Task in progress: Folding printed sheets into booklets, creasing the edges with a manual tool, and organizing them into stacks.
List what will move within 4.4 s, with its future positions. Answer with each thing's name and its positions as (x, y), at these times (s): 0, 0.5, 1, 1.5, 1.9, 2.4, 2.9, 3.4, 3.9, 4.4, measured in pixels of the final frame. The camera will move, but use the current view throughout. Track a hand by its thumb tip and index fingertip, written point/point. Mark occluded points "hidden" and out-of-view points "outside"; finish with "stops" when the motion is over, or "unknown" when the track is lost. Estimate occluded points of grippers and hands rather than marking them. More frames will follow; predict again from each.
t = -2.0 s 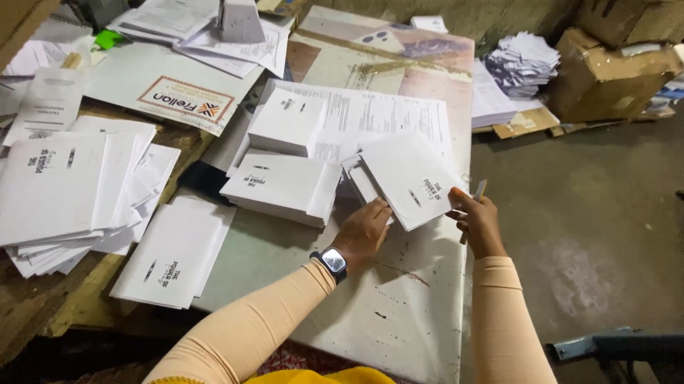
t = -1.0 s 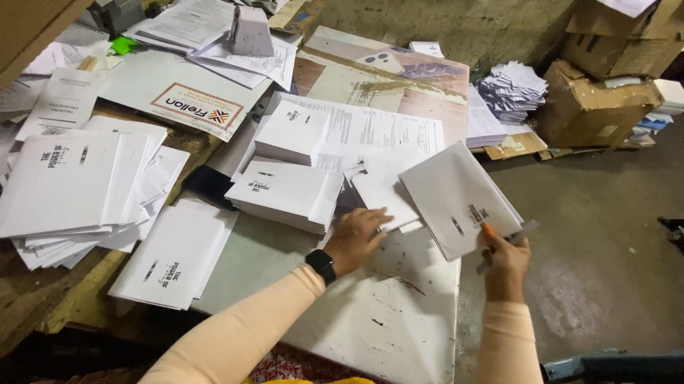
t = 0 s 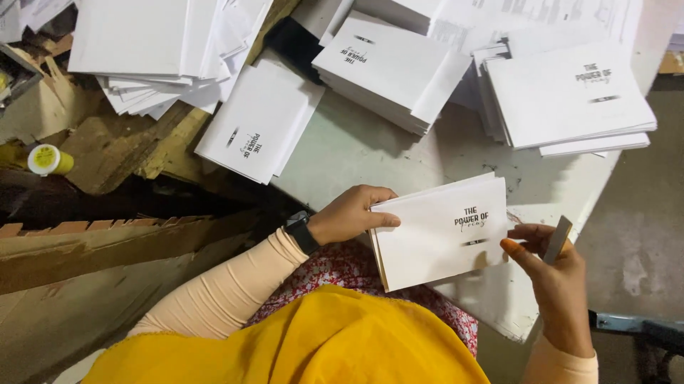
flat yellowish creasing tool: (557, 241) (522, 253) (478, 244) (471, 230) (475, 229) (477, 230) (478, 231) (444, 227) (441, 232) (461, 235)
folded sheet with title page: (441, 234) (425, 226) (419, 214) (411, 216) (411, 216) (410, 217) (413, 219) (437, 217) (443, 225) (446, 213)
small stack of folded printed sheets: (439, 234) (424, 227) (420, 214) (411, 217) (411, 218) (409, 219) (411, 221) (419, 220) (408, 220) (382, 200)
left hand: (399, 223)/(403, 216) (382, 224)/(387, 217) (375, 223)/(379, 212) (357, 218)/(356, 224) (358, 222)/(357, 225) (358, 226)/(349, 227) (363, 227)/(354, 220) (393, 249)/(393, 229) (405, 259)/(404, 228) (358, 216)/(354, 188)
right hand: (505, 243)/(517, 232) (479, 251)/(498, 238) (437, 244)/(455, 243) (434, 240)/(448, 230) (437, 235)/(454, 226) (438, 236)/(452, 226) (441, 239)/(451, 227) (408, 234)/(422, 236) (412, 241)/(420, 241) (447, 243)/(468, 205)

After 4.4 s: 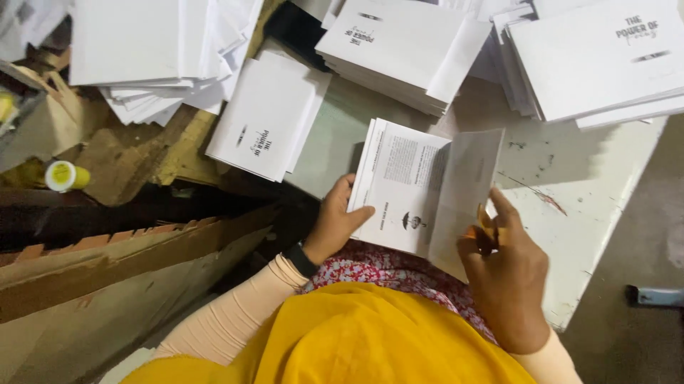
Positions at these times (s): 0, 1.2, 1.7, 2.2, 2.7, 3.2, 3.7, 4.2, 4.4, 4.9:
flat yellowish creasing tool: (486, 224) (611, 253) (631, 264) (575, 232) (570, 236) (565, 238) (563, 236) (562, 261) (481, 251) (471, 204)
folded sheet with title page: (468, 201) (524, 221) (521, 216) (515, 216) (518, 215) (515, 216) (514, 215) (514, 216) (517, 206) (525, 205)
folded sheet with umbrella picture: (402, 189) (377, 176) stops
small stack of folded printed sheets: (398, 189) (372, 174) stops
left hand: (373, 209)/(367, 179) (480, 239)/(505, 204) (482, 261)/(483, 246) (471, 258)/(484, 246) (460, 258)/(484, 250) (460, 263)/(481, 253) (466, 267)/(484, 254) (472, 273)/(485, 257) (470, 272)/(480, 259) (476, 264)/(478, 257)
right hand: (471, 233)/(492, 191) (554, 253)/(564, 235) (596, 250)/(572, 250) (523, 251)/(547, 241) (524, 250)/(543, 246) (524, 252)/(542, 253) (519, 250)/(540, 254) (529, 247)/(560, 231) (493, 252)/(481, 223) (485, 198)/(473, 178)

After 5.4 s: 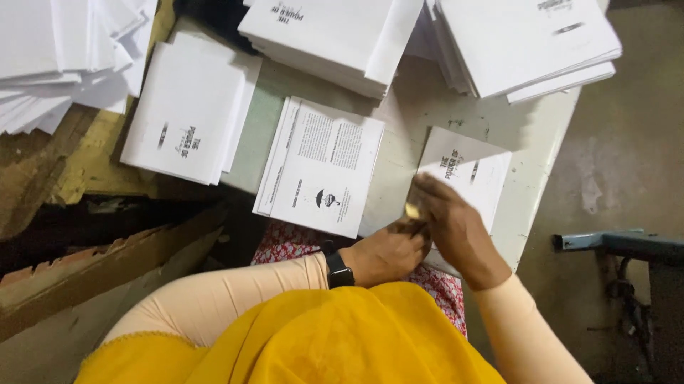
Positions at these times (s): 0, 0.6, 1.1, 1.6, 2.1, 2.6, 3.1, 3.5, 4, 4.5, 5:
flat yellowish creasing tool: (414, 211) (415, 233) (430, 258) (409, 212) (457, 113) (441, 230) (458, 238) (498, 242) (370, 201) (405, 198) (518, 237)
folded sheet with title page: (464, 190) (464, 203) (461, 205) (467, 194) (460, 195) (467, 205) (463, 209) (540, 198) stops
folded sheet with umbrella picture: (326, 167) (326, 167) (326, 167) (326, 167) hidden hidden hidden hidden (331, 172) (361, 172) (464, 202)
left hand: (425, 248)/(425, 247) (418, 193)/(418, 191) (414, 234)/(421, 194) (403, 246)/(400, 244) (404, 238)/(400, 235) (417, 176)/(427, 167) (408, 200)/(427, 170) (427, 240)/(443, 197) (284, 210)/(262, 172) (300, 192)/(298, 186) (423, 250)/(427, 223)
right hand: (422, 205)/(411, 195) (424, 229)/(404, 218) (428, 272)/(419, 243) (420, 213)/(422, 210) (461, 119)/(465, 121) (425, 229)/(418, 229) (458, 258)/(462, 250) (498, 251)/(507, 247) (351, 218)/(372, 196) (379, 210)/(397, 198) (489, 234)/(504, 222)

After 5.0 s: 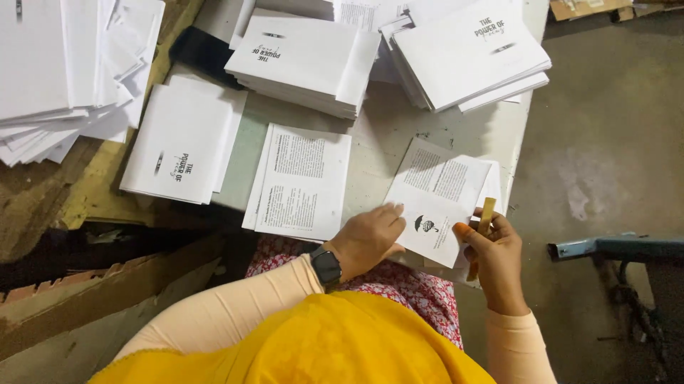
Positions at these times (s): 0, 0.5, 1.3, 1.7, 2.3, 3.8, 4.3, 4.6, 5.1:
flat yellowish creasing tool: (484, 226) (484, 224) (476, 198) (476, 197) (475, 198) (390, 180) (387, 207) (376, 242) (414, 200)
folded sheet with umbrella picture: (437, 202) (429, 198) (428, 192) (429, 191) (427, 189) (427, 183) (419, 190) (421, 190) (415, 190)
left hand: (402, 248)/(402, 221) (401, 235)/(399, 229) (393, 239)/(401, 221) (397, 240)/(412, 219) (395, 237)/(410, 221) (390, 241)/(392, 238) (375, 179)/(384, 179) (386, 175)/(394, 174) (375, 214)/(379, 212)
right hand: (458, 226)/(471, 215) (457, 223)/(469, 219) (445, 213)/(473, 196) (441, 217)/(468, 201) (438, 215)/(468, 202) (395, 176)/(384, 168) (386, 205)/(377, 194) (378, 236)/(366, 221) (399, 213)/(409, 194)

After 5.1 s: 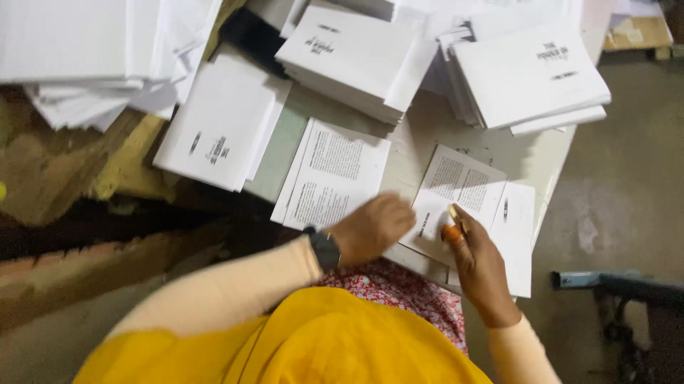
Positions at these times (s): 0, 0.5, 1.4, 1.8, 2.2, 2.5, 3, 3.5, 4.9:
flat yellowish creasing tool: (455, 217) (423, 189) (538, 253) (636, 293) (636, 272) (635, 253) (513, 210) (365, 208) (549, 240)
folded sheet with title page: (513, 235) (513, 235) (519, 238) (601, 267) outside (574, 223) (491, 217) (484, 222) (504, 221)
folded sheet with umbrella picture: (454, 205) (457, 199) (477, 214) (501, 234) (489, 220) (479, 214) (453, 205) (453, 205) (471, 170)
folded sheet with dense text: (335, 179) (335, 179) (335, 179) (335, 179) (335, 179) (335, 179) (344, 182) (345, 182) (418, 207)
left hand: (412, 225)/(416, 223) (400, 250)/(407, 243) (450, 233)/(429, 185) (440, 227)/(464, 205) (441, 226)/(455, 222) (441, 230)/(452, 223) (309, 213)/(305, 186) (296, 211)/(291, 179) (387, 234)/(392, 210)
right hand: (441, 228)/(448, 209) (436, 189)/(436, 190) (510, 254)/(532, 269) (597, 287)/(613, 305) outside (582, 254)/(594, 250) (482, 230)/(504, 224) (357, 234)/(367, 207) (512, 243)/(535, 246)

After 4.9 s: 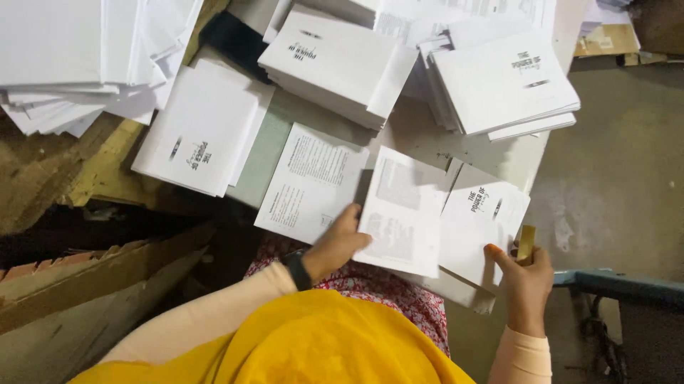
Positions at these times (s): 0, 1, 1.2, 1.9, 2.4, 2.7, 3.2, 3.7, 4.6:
flat yellowish creasing tool: (525, 244) hidden hidden (480, 209) (382, 209) (409, 215) (417, 223) (412, 221) (475, 217)
folded sheet with title page: (483, 226) (568, 247) (546, 241) (461, 217) (481, 224) stops
folded sheet with umbrella picture: (452, 176) hidden hidden (437, 207) (443, 192) (443, 192) (443, 192) (443, 192) hidden
folded sheet with dense text: (402, 212) (464, 222) (459, 213) (429, 191) (429, 191) (429, 191) (429, 191) (429, 191) hidden
folded sheet with text and small logo: (311, 183) (311, 183) (311, 183) (317, 184) (321, 189) (352, 193) (362, 207) (371, 211) (424, 209)
left hand: (371, 240)/(376, 215) (418, 238)/(423, 205) (428, 234)/(426, 202) (281, 213)/(262, 185) (277, 206)/(262, 204) (312, 211)/(298, 196) (353, 271)/(357, 227) (324, 230)/(337, 204) (382, 249)/(404, 225)
right hand: (491, 248)/(512, 250) (570, 271)/(584, 286) (540, 241)/(563, 258) (455, 231)/(469, 225) (368, 231)/(375, 228) (384, 226)/(388, 215) (390, 228)/(393, 229) (384, 236)/(400, 224) (465, 206)/(460, 214)

